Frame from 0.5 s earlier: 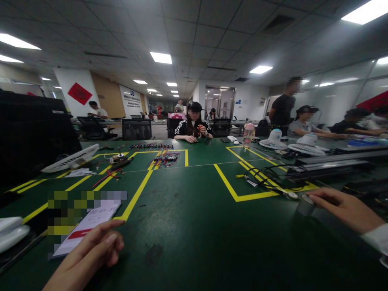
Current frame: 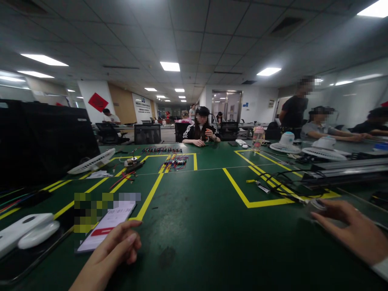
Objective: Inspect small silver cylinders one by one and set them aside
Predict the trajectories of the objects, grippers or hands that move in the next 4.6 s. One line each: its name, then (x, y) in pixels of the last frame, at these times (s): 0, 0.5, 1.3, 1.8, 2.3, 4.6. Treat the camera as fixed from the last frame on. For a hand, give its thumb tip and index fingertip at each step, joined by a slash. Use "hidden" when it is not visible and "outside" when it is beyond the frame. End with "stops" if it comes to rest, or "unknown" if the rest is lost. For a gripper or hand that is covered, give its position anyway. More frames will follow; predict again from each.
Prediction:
small silver cylinder: (315, 209) (210, 235) (214, 234) (270, 213) (329, 217) (317, 214)
tiny metal nut: hidden (211, 229) (203, 241) (198, 249) (198, 249) hidden
left hand: (137, 231)/(140, 224) (143, 233)/(148, 229) (199, 243)/(204, 238) (165, 235)/(171, 227) (137, 235)/(141, 237) (136, 238)/(138, 238)
right hand: (315, 217)/(318, 203) (216, 250)/(208, 229) (220, 252)/(213, 231) (269, 218)/(268, 203) (284, 232)/(282, 210) (315, 216)/(319, 207)

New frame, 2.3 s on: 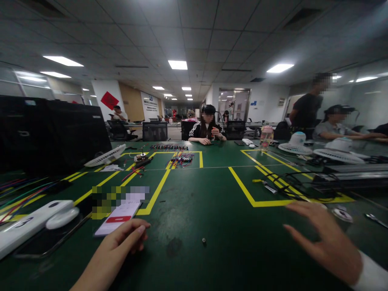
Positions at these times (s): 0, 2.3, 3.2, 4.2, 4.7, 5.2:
small silver cylinder: (341, 219) (327, 216) (214, 233) (230, 223) (283, 220) (337, 218)
tiny metal nut: (204, 241) hidden (213, 227) (203, 241) stops
left hand: (147, 224)/(150, 226) (146, 226)/(148, 227) (184, 228)/(187, 224) (197, 241)/(203, 222) (141, 225)/(143, 226) (146, 224)/(148, 229)
right hand: (290, 232)/(289, 209) (325, 218)/(330, 210) (218, 249)/(215, 224) (234, 231)/(231, 214) unknown

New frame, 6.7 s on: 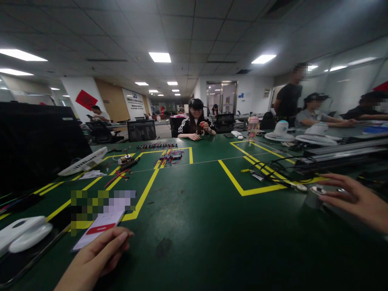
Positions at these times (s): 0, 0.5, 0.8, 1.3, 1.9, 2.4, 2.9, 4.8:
small silver cylinder: (315, 196) (215, 230) (201, 235) (208, 231) (256, 199) (316, 198) (316, 198) (294, 195)
tiny metal nut: hidden hidden (202, 225) (200, 232) (196, 241) (196, 241) (196, 241) hidden
left hand: (129, 233)/(130, 233) (131, 232)/(134, 234) (150, 234)/(152, 228) (194, 213)/(197, 214) (157, 226)/(163, 214) (130, 228)/(135, 223) stops
right hand: (323, 194)/(320, 179) (222, 237)/(219, 216) (206, 255)/(201, 216) (214, 247)/(207, 227) (256, 206)/(257, 190) unknown

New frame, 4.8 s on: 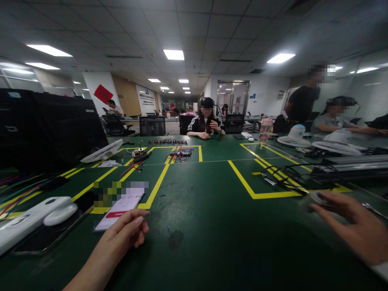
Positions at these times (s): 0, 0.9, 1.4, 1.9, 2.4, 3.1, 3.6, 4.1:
small silver cylinder: (312, 203) (216, 227) (223, 226) (268, 205) (343, 213) (343, 213) (343, 213) (327, 205)
tiny metal nut: hidden (215, 220) (212, 228) (209, 236) (209, 236) hidden hidden hidden
left hand: (146, 217)/(149, 214) (216, 224)/(219, 217) (206, 231)/(212, 228) (173, 221)/(177, 209) (144, 221)/(148, 219) stops
right hand: (314, 210)/(317, 195) (217, 243)/(214, 221) (226, 241)/(219, 221) (266, 209)/(267, 194) (316, 214)/(325, 195) unknown

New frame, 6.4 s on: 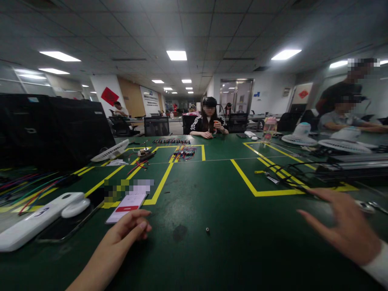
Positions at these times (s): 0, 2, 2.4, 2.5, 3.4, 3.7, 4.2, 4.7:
small silver cylinder: (363, 209) (325, 203) (223, 220) (219, 223) (221, 223) (221, 222) (311, 203) (350, 207)
left hand: (147, 219)/(151, 214) (146, 218)/(147, 211) (144, 218)/(146, 211) (144, 218)/(147, 211) (209, 221)/(213, 220) (211, 232)/(217, 223) (148, 223)/(153, 219) (147, 224)/(151, 223)
right hand: (290, 220)/(289, 199) (321, 210)/(326, 198) (228, 230)/(226, 214) (222, 236)/(218, 217) (223, 236)/(220, 218) (224, 233)/(221, 212) (310, 210)/(312, 194) (321, 206)/(328, 186)

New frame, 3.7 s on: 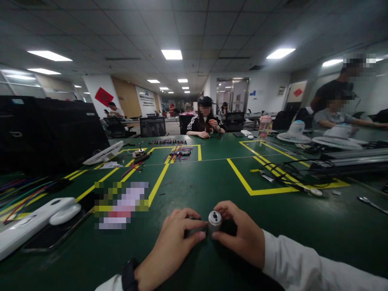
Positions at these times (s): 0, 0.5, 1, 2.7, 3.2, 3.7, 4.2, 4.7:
small silver cylinder: (215, 223) (304, 201) (341, 203) (341, 203) (341, 203) (275, 214) (218, 224) (219, 225)
tiny metal nut: (206, 230) (205, 232) (205, 232) hidden hidden hidden (218, 218) hidden
left hand: (205, 233)/(211, 224) (142, 226)/(147, 222) (140, 227)/(145, 226) (139, 227)/(144, 225) (140, 226)/(145, 225) (142, 225)/(147, 226) (145, 226)/(150, 226) (217, 215)/(219, 216)
right hand: (219, 233)/(216, 212) (304, 207)/(306, 191) (314, 203)/(321, 183) unknown

